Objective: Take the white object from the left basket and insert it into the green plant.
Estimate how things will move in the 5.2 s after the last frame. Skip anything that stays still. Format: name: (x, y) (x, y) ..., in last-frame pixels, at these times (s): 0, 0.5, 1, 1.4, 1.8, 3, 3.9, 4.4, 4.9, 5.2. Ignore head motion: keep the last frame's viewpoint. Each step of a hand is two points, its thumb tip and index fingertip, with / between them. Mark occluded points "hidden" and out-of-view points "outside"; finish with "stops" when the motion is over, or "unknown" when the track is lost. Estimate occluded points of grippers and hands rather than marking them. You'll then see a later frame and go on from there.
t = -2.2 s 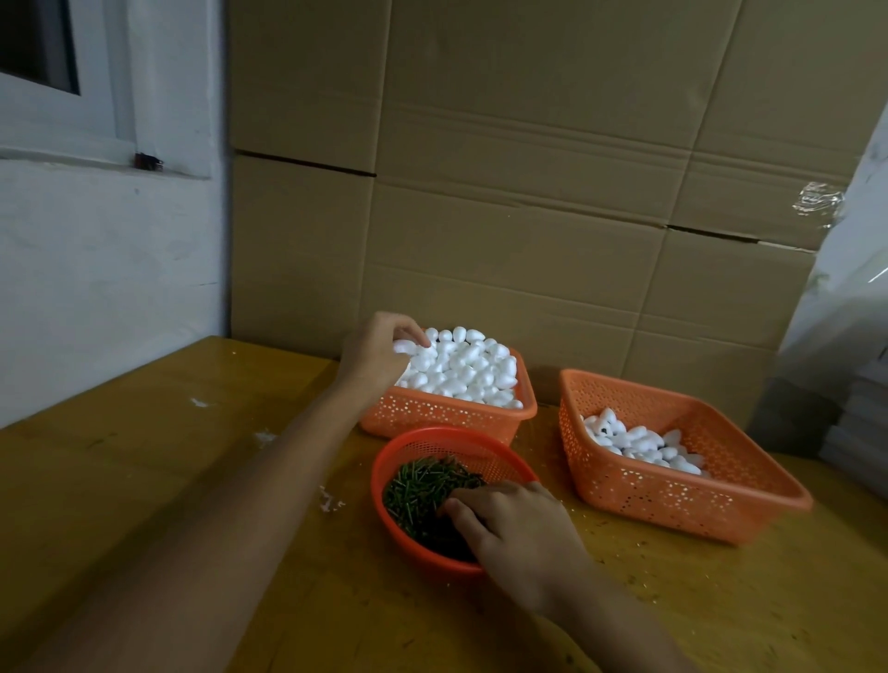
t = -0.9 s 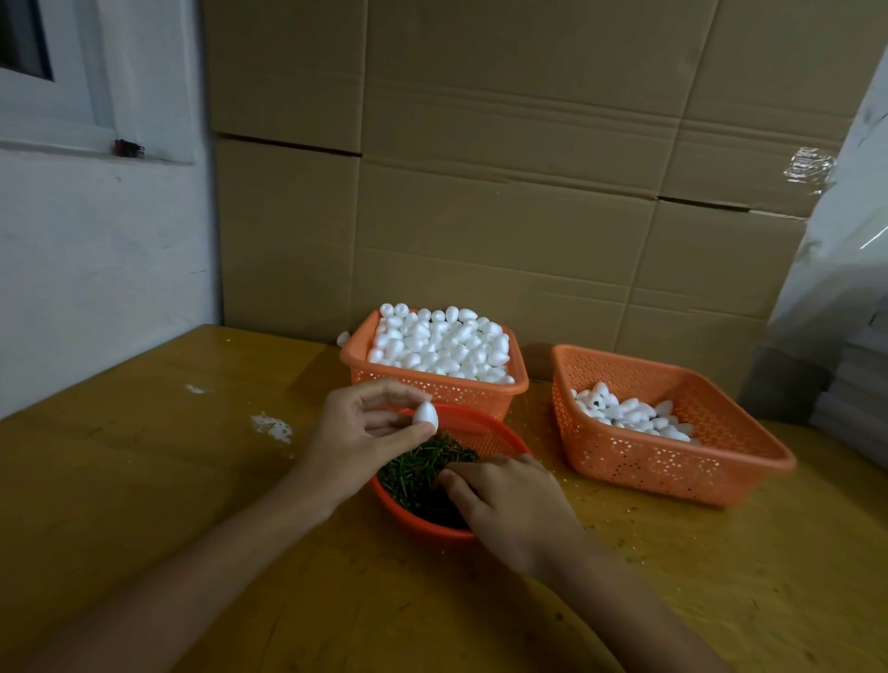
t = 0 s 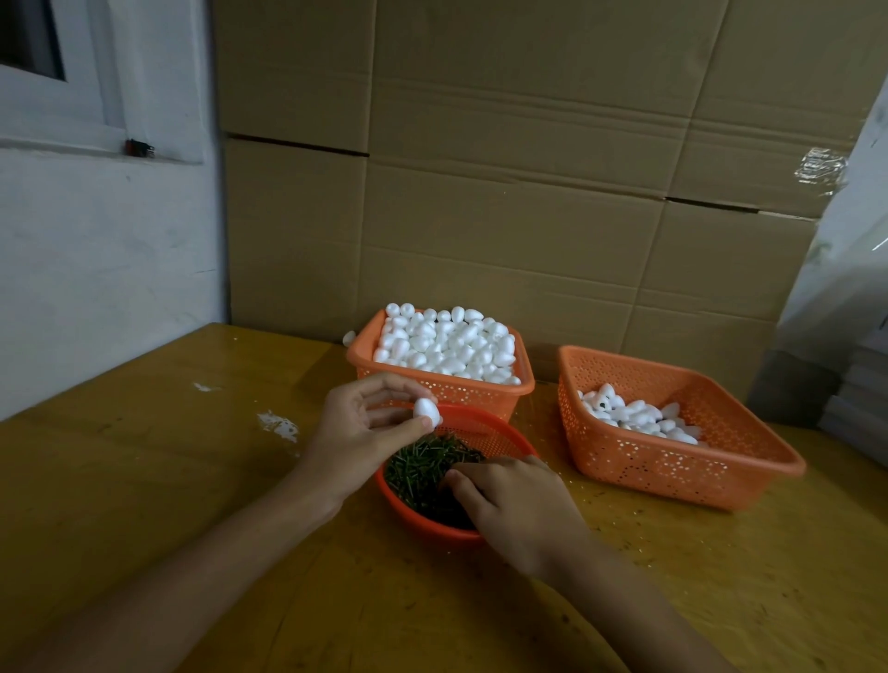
white foam egg: (427, 412) (426, 413) (429, 414) (431, 421) (432, 419) (436, 424) stops
left hand: (437, 422)/(433, 397) (438, 423)/(430, 399) (437, 427)/(433, 398) (442, 429)/(438, 404) (441, 427)/(436, 399) (441, 422)/(441, 410) (443, 438)/(436, 421) (445, 439)/(442, 424) stops
right hand: (448, 464)/(457, 498) (451, 465)/(457, 501) (451, 465)/(462, 502) (450, 467)/(455, 500) (449, 466)/(458, 501) (449, 467)/(458, 500) (450, 465)/(459, 502) (452, 465)/(453, 493) (440, 488)/(444, 484) (444, 489)/(445, 485)

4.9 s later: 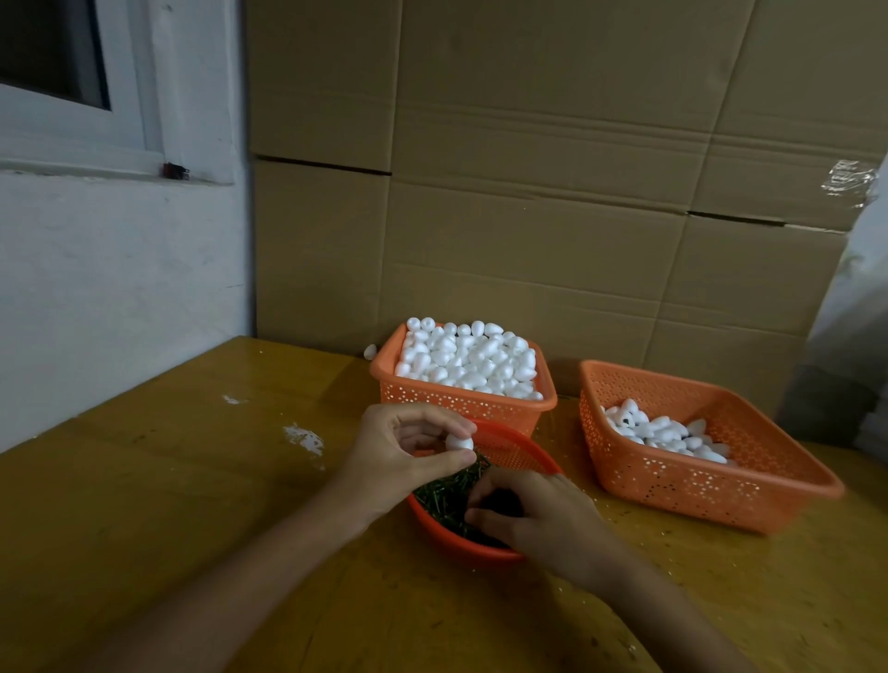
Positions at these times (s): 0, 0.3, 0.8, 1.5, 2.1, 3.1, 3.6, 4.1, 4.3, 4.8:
small green stem: hidden hidden hidden hidden (464, 456) (474, 470) (484, 460) (490, 439) (489, 441) (484, 461)
left hand: (472, 455)/(467, 435) (473, 457)/(470, 438) (473, 445)/(470, 432) (468, 440)/(465, 420) (471, 430)/(468, 402) (472, 442)/(468, 423) (475, 450)/(468, 421) (466, 440)/(464, 417) (468, 440)/(465, 418) (477, 455)/(475, 421)
right hand: (465, 503)/(468, 500) (469, 505)/(470, 501) (472, 498)/(474, 501) (484, 514)/(469, 501) (480, 484)/(461, 456) (484, 487)/(473, 480) (496, 464)/(493, 459) (503, 454)/(501, 449) (502, 455)/(499, 451) (491, 468)/(497, 455)

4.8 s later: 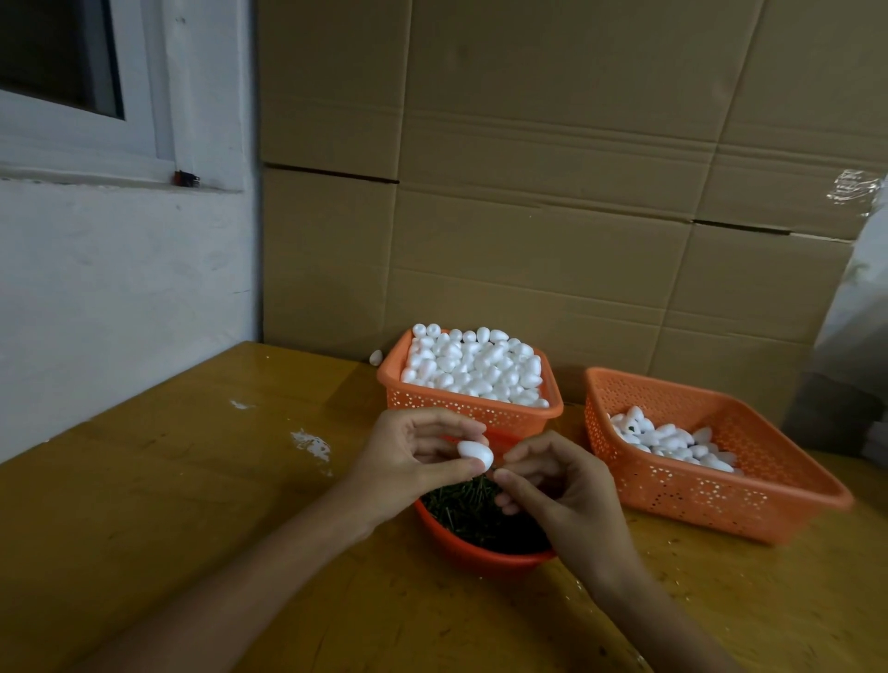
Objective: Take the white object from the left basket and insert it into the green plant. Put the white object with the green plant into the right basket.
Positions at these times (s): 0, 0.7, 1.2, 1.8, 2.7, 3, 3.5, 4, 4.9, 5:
white foam egg: (476, 454) (479, 459) (481, 474) (480, 482) (620, 394) (703, 418) hidden hidden hidden hidden
left hand: (486, 463)/(484, 430) (485, 471)/(483, 438) (490, 488)/(488, 454) (487, 492)/(491, 460) (460, 424)/(479, 428) (466, 431)/(482, 440) (467, 433)/(482, 442) (474, 435)/(487, 411) (466, 401)/(463, 383) (469, 393)/(451, 399)
right hand: (499, 476)/(506, 463) (492, 482)/(518, 474) (478, 496)/(506, 475) (480, 501)/(503, 473) (605, 413)/(624, 386) (700, 426)/(712, 411) (684, 454)/(702, 410) (470, 509)/(473, 529) (473, 509)/(466, 519) (475, 508)/(466, 517)

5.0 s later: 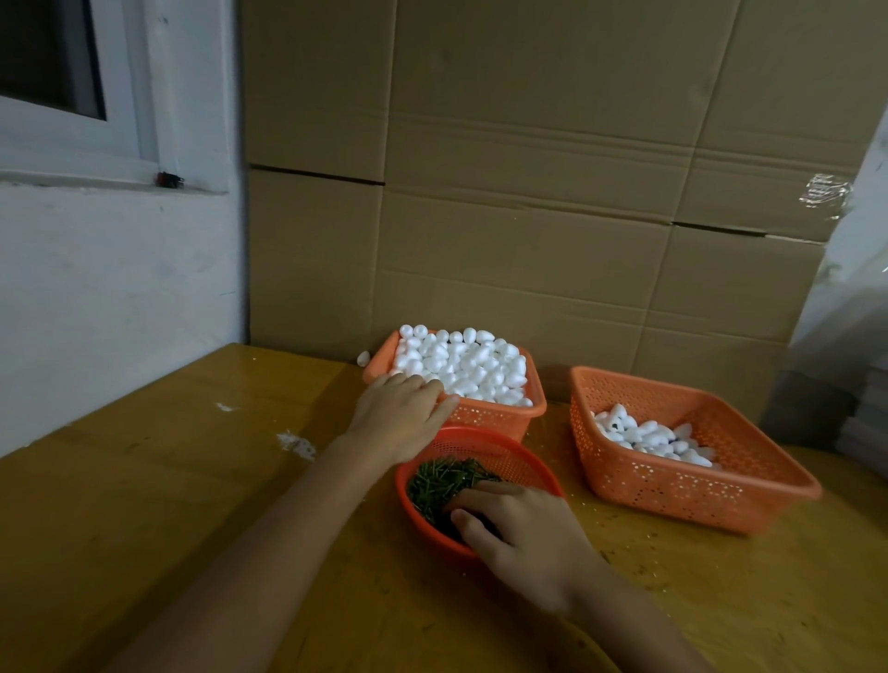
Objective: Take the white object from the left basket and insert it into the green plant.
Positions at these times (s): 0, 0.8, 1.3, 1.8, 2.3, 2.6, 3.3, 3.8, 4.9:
white foam egg: hidden hidden (437, 378) (414, 346) (486, 442) (486, 439) (475, 423) stops
left hand: (454, 392)/(437, 399) (469, 391)/(437, 393) (452, 383)/(447, 386) (428, 348)/(411, 337) (497, 459)/(496, 426) (496, 449)/(490, 424) (483, 432)/(470, 412) stops
right hand: (458, 505)/(450, 514) (458, 505)/(450, 514) (457, 504)/(452, 516) (460, 501)/(456, 517) (458, 503)/(460, 523) (456, 503)/(469, 534) (457, 498)/(461, 534) (454, 499)/(469, 538) (456, 501)/(468, 538)

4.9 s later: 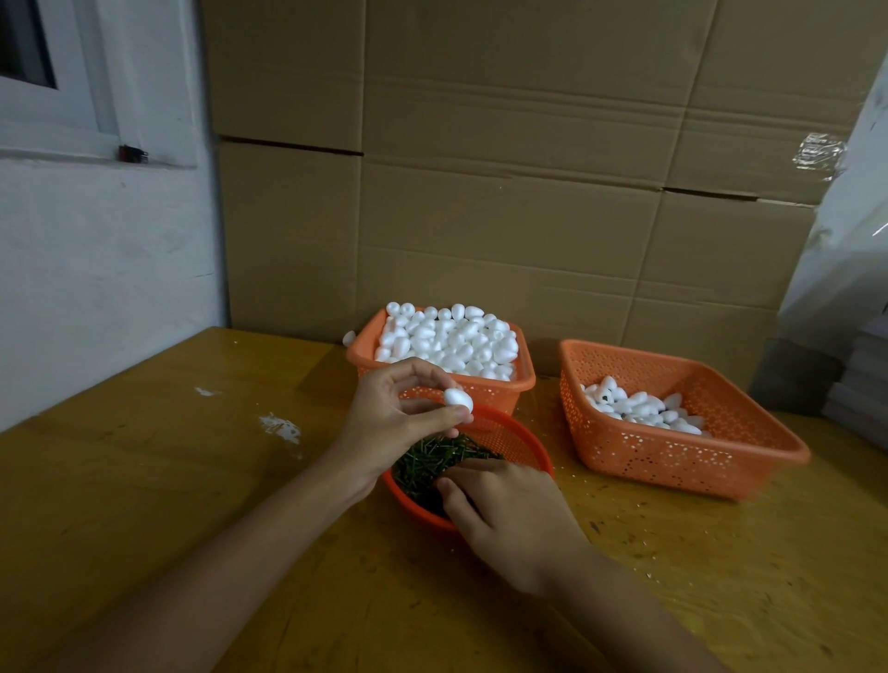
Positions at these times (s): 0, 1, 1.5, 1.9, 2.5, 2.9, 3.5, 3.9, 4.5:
white foam egg: (458, 400) (463, 407) (466, 412) (466, 415) (466, 417) (468, 416) (469, 413) (466, 401) (461, 394)
small green stem: hidden hidden hidden hidden hidden hidden hidden (430, 479) (449, 448)
left hand: (472, 412)/(457, 389) (471, 421)/(467, 393) (472, 427)/(468, 396) (473, 433)/(467, 396) (474, 433)/(473, 401) (477, 431)/(475, 400) (479, 428)/(476, 398) (475, 415)/(472, 374) (471, 405)/(464, 350)
right hand: (442, 478)/(455, 515) (442, 477)/(453, 514) (442, 477)/(452, 512) (441, 478)/(451, 513) (442, 478)/(456, 517) (442, 476)/(451, 513) (433, 492)/(424, 486) (433, 484)/(437, 476) (453, 450)/(452, 457)

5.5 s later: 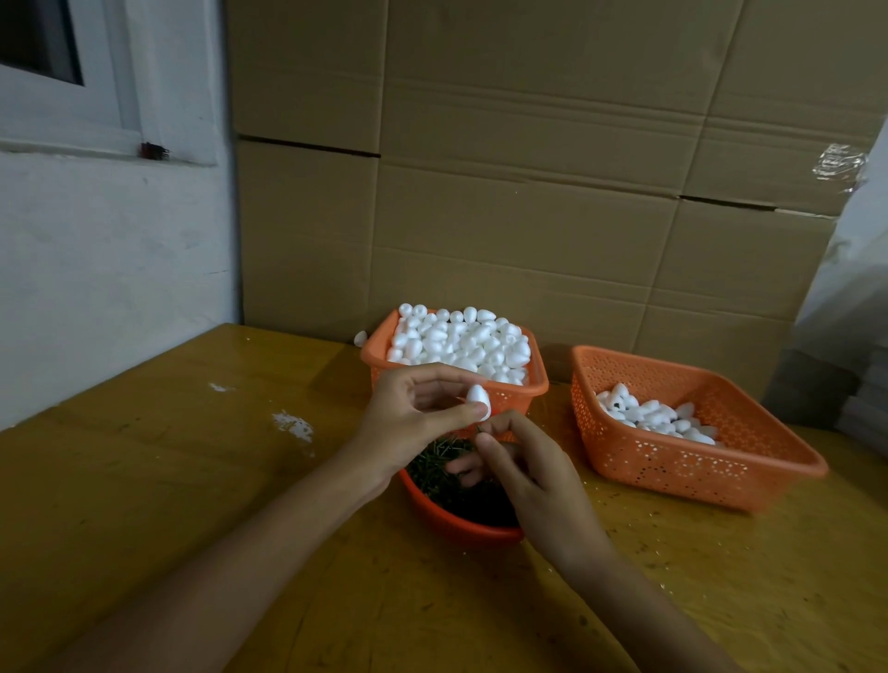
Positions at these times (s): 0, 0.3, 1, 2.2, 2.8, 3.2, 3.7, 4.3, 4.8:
white foam egg: (479, 401) (477, 398) (476, 399) (483, 413) (483, 420) (484, 425) (480, 427) (473, 437) (472, 441)
left hand: (485, 409)/(483, 381) (481, 403)/(478, 380) (476, 398)/(479, 379) (483, 419)/(484, 395) (492, 421)/(491, 394) (491, 430)/(491, 405) (482, 437)/(486, 410) (474, 443)/(488, 417) (474, 448)/(485, 420)
right hand: (483, 433)/(472, 436) (488, 428)/(476, 429) (495, 428)/(483, 427) (496, 433)/(480, 425) (488, 441)/(499, 430) (486, 442)/(501, 444) (481, 446)/(496, 451) (472, 451)/(487, 447) (471, 455)/(484, 451)

